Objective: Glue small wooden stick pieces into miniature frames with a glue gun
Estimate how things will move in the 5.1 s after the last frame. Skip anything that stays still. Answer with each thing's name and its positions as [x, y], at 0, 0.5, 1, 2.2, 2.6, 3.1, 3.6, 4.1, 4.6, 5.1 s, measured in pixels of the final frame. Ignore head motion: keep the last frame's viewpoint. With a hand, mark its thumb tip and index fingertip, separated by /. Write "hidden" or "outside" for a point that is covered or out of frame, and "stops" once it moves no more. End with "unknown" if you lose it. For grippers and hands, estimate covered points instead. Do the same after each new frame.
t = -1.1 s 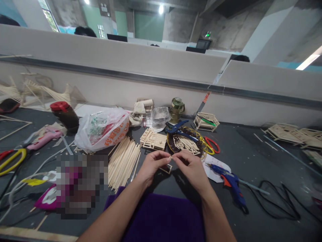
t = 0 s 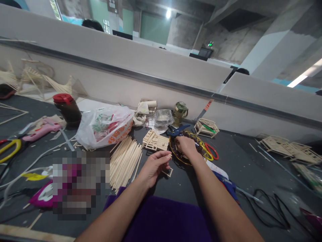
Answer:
small bunch of short wooden stick pieces: [171, 155] [170, 154] [174, 158] [176, 159] [176, 160] [173, 158] [173, 158] [172, 156] [173, 157] [174, 159]
left hand: [171, 157]/[170, 153] [171, 157]/[170, 153] [174, 160]/[172, 156] [176, 161]/[174, 158] [176, 162]/[174, 158] [174, 159]/[172, 155] stops
right hand: [178, 142]/[176, 143] [178, 149]/[177, 152] [177, 159]/[174, 161] [178, 160]/[175, 161] [177, 160]/[175, 163] [179, 160]/[178, 159] [183, 161]/[181, 166] [181, 159]/[178, 156] [178, 160]/[175, 157] [177, 161]/[175, 157]

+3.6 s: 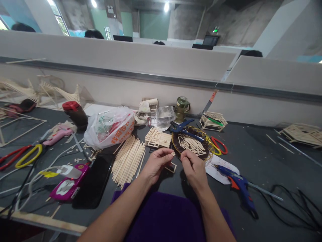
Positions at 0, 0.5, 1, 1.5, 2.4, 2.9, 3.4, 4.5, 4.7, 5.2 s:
right hand: [184, 156]/[182, 162] [181, 155]/[178, 151] [178, 156]/[174, 153] [177, 157]/[174, 153] [177, 156]/[175, 152] [176, 155]/[175, 151] [176, 155]/[175, 150] [180, 156]/[179, 149] [180, 157]/[178, 151] [181, 157]/[177, 155]

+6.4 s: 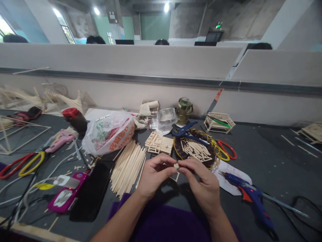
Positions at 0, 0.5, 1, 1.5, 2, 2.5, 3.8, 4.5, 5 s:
small bunch of short wooden stick pieces: [176, 165] [177, 164] [175, 163] [176, 163] [177, 164] [179, 189] [174, 164] stops
left hand: [177, 171]/[176, 164] [177, 168]/[176, 163] [175, 165]/[175, 159] [176, 166]/[176, 161] [176, 166]/[174, 163] [174, 164]/[175, 161] stops
right hand: [182, 170]/[178, 165] [181, 166]/[177, 165] [179, 167]/[178, 161] [180, 167]/[177, 163] [183, 165]/[179, 162] [185, 162]/[184, 160] [191, 162]/[187, 158] [177, 165]/[175, 163] [177, 164]/[176, 164]

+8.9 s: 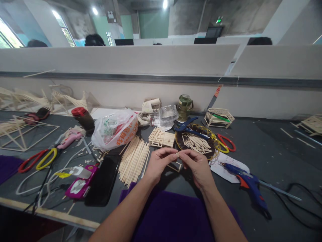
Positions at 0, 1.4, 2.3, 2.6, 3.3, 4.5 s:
blue hot glue gun: [249, 181] [249, 181] [249, 181] [249, 181] [249, 181] [212, 148]
small bunch of short wooden stick pieces: [178, 154] [177, 153] [176, 153] [175, 154] [172, 150] [172, 149]
left hand: [178, 156]/[178, 152] [177, 155]/[177, 150] [175, 157]/[175, 150] [175, 157]/[176, 152] [173, 153]/[172, 147] [170, 151]/[171, 146]
right hand: [180, 154]/[178, 155] [180, 153]/[178, 154] [180, 153]/[178, 154] [178, 155]/[177, 155] [268, 191]/[267, 191] [207, 160]/[206, 156]

